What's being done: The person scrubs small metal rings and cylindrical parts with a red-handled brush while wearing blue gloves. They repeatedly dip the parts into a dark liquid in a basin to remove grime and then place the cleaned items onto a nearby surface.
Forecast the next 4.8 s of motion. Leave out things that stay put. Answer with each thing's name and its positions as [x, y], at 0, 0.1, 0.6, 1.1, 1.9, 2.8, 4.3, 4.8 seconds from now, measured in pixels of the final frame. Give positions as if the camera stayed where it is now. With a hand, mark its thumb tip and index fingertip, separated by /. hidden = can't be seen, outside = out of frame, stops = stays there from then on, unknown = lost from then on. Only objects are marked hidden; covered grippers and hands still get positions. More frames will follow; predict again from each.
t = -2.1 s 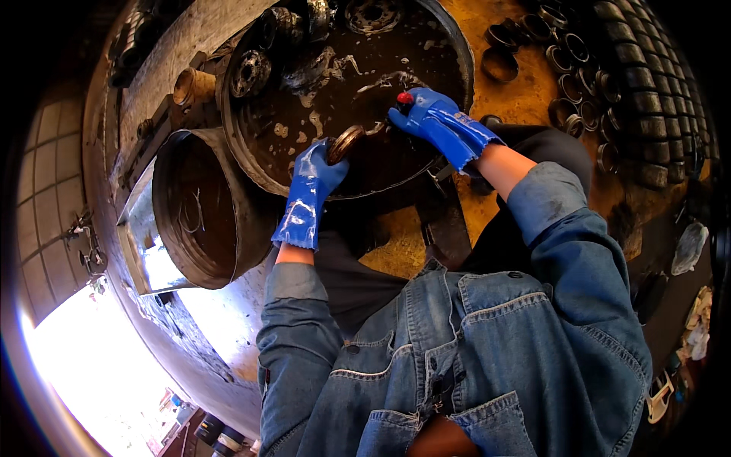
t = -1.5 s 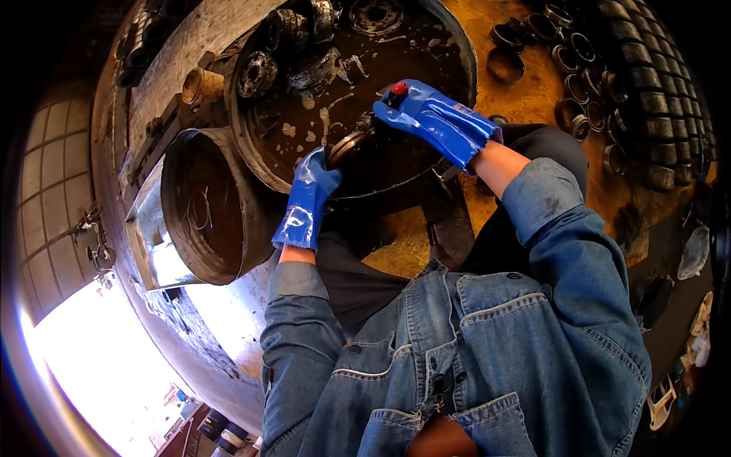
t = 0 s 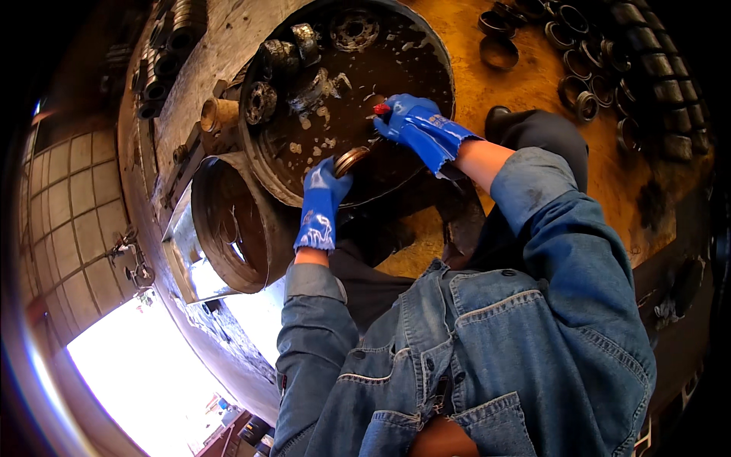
brush with red-tipped black handle: [386, 117] [384, 116] [366, 134] [376, 126] [353, 137] [364, 116] [341, 155] [372, 123]
grooved cylindrical metal ring: [353, 161] [349, 165] [347, 161] [354, 162] [346, 168] [345, 163] [341, 177] [346, 165]
right hand: [374, 125]/[389, 114] [374, 122]/[391, 114] [356, 143]/[365, 134] [362, 134]/[369, 130] [340, 147]/[352, 142] [351, 127]/[360, 122] [335, 165]/[336, 156] [364, 132]/[379, 121]

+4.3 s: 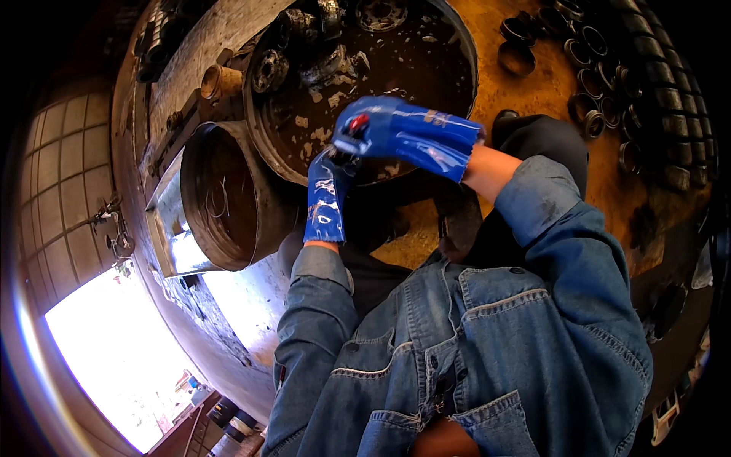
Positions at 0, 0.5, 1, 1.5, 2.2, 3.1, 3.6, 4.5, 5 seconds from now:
brush with red-tipped black handle: [353, 133] [388, 105] [392, 97] [393, 104] [358, 127] [394, 102] [379, 94] [400, 103] [360, 120]
grooved cylindrical metal ring: [346, 157] [352, 146] [350, 150] [352, 147] [342, 152] [361, 138] [355, 140] [361, 142] [349, 150]
left hand: [358, 158]/[351, 146] [353, 155]/[343, 137] [348, 157]/[337, 147] [349, 157]/[337, 147] [353, 157]/[345, 148] [357, 143]/[347, 128] [358, 152]/[343, 139] [358, 154]/[347, 143] [364, 148]/[352, 135]
right hand: [346, 142]/[347, 134] [380, 112]/[394, 104] [384, 100]/[395, 99] [374, 110]/[383, 106] [353, 136]/[362, 131] [386, 110]/[397, 106] [363, 101]/[375, 100] [385, 110]/[397, 103] [354, 126]/[358, 112]

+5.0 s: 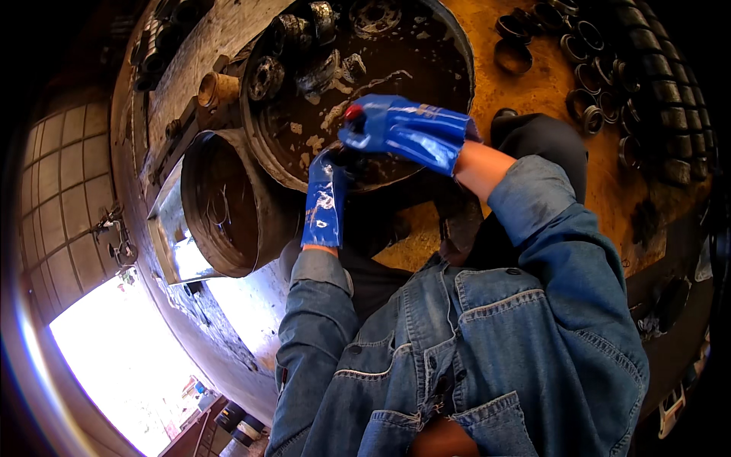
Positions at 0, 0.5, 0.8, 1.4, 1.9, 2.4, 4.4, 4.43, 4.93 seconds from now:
brush with red-tipped black handle: [355, 127] [369, 123] [348, 125] [389, 105] [366, 104] [364, 112] [395, 105] [396, 104] [385, 87]
grooved cylindrical metal ring: [346, 157] [348, 152] [338, 160] [359, 142] [349, 151] [348, 153] [350, 147] stops
left hand: [362, 154]/[349, 141] [354, 157]/[346, 144] [349, 160]/[342, 147] [355, 151]/[345, 131] [360, 156]/[349, 144] [357, 157]/[348, 147] [349, 159]/[333, 145] [347, 158]/[333, 143] [344, 153]/[331, 139]
right hand: [350, 133]/[354, 119] [353, 133]/[362, 129] [337, 139]/[343, 124] [381, 119]/[391, 115] [353, 118]/[365, 112] [352, 119]/[362, 112] [387, 115]/[396, 118] [387, 115]/[395, 117] [365, 99]/[375, 97]

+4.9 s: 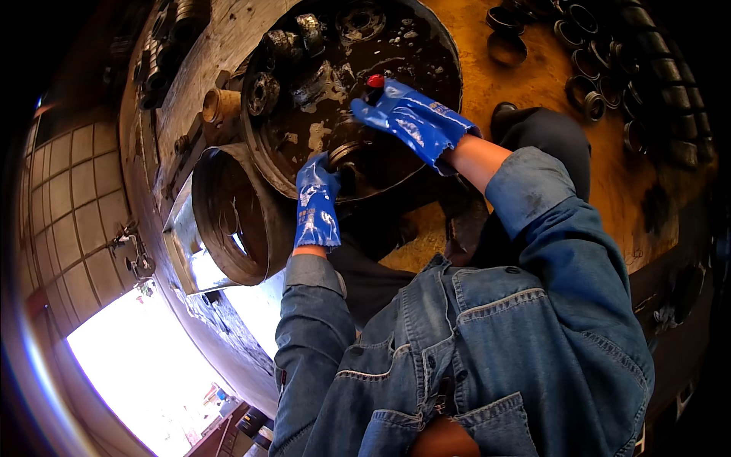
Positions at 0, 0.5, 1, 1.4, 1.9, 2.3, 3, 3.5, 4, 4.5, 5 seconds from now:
brush with red-tipped black handle: [371, 99] [372, 114] [365, 131] [372, 112] [350, 121] [337, 120] [333, 155] [326, 151] [345, 143] [338, 117] [346, 118]
grooved cylindrical metal ring: [346, 158] [352, 168] [342, 163] [334, 166] [324, 161] [328, 153] [321, 162] [323, 160] [334, 158] stops
left hand: [342, 167]/[328, 154] [344, 172]/[339, 156] [337, 164]/[331, 159] [346, 175]/[338, 168] [328, 178]/[327, 166] [341, 166]/[334, 152] [312, 174]/[315, 163] [309, 177]/[312, 157] [311, 161]/[315, 153] [314, 162]/[321, 153] [314, 156]/[321, 150]
right hand: [353, 114]/[364, 110] [362, 124]/[373, 122] [353, 144]/[364, 156] [355, 118]/[366, 125] [336, 126]/[344, 129] [324, 129]/[342, 128] [322, 171]/[340, 167] [316, 166]/[331, 164] [329, 156]/[336, 150] [323, 128]/[344, 126] [334, 129]/[356, 132]

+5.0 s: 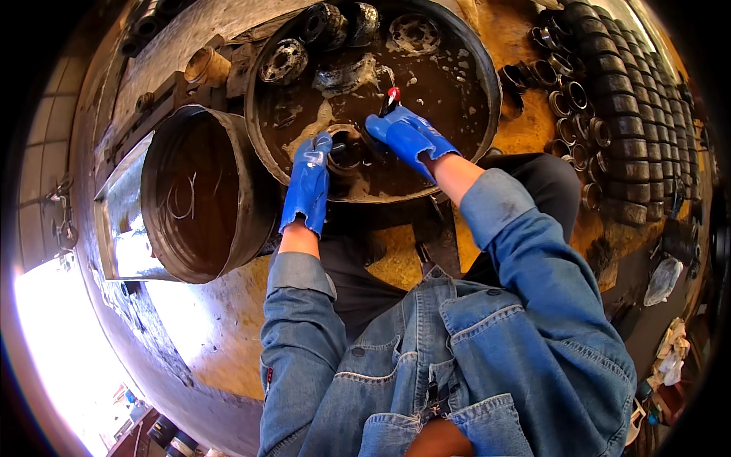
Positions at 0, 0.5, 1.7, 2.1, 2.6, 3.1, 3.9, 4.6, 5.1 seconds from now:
brush with red-tipped black handle: [386, 112] [393, 129] [374, 140] [376, 136] [374, 132] [354, 104] [356, 170] [352, 115] [357, 116]
left hand: [320, 141]/[326, 137] [320, 138]/[328, 136] [320, 131]/[331, 133] [319, 133]/[326, 135] [319, 132]/[327, 131] [319, 149]/[325, 148] [320, 156]/[321, 137] [326, 133]/[330, 129] [320, 130]/[328, 129]
right hand: [372, 118]/[385, 130] [374, 131]/[384, 140] [363, 139]/[374, 138] [360, 127]/[367, 141] [358, 135]/[359, 131] [341, 102]/[357, 110] [348, 179]/[350, 175] [347, 121]/[359, 131] [339, 119]/[342, 118]

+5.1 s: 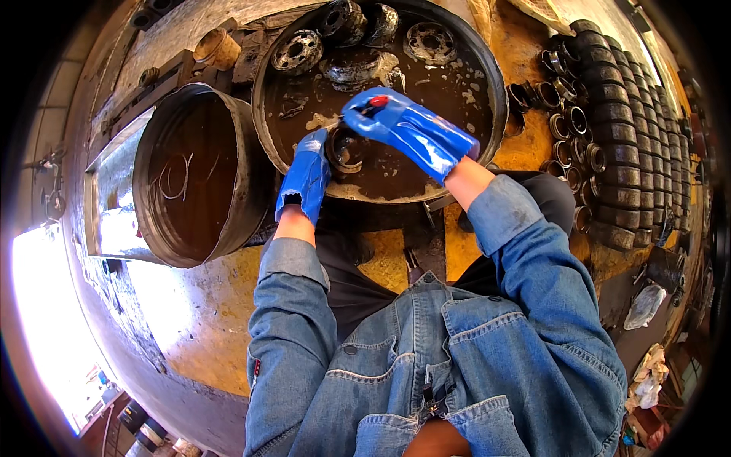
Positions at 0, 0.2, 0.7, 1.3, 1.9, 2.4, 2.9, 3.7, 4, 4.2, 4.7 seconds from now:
brush with red-tipped black handle: [365, 114] [377, 106] [386, 123] [367, 152] [371, 160] [393, 94] [395, 129] [373, 131] [383, 135] [373, 142] [360, 150]
grooved cylindrical metal ring: [345, 149] [347, 146] [346, 146] [345, 145] [347, 145] [343, 129] [333, 127] [346, 145] stops
left hand: [324, 125]/[332, 125] [322, 126]/[332, 127] [327, 130]/[331, 128] [325, 128]/[330, 130] [333, 122]/[337, 127] [320, 109]/[326, 114] [311, 110]/[318, 111] [341, 119]/[341, 125] stops
right hand: [348, 115]/[350, 115] [365, 109]/[372, 113] [379, 132]/[385, 134] [359, 158]/[365, 161] [370, 168]/[376, 166] [366, 98]/[372, 112] [378, 127]/[382, 147] [360, 141]/[372, 155] [368, 123]/[368, 130] [361, 153]/[372, 155] [369, 149]/[359, 136]

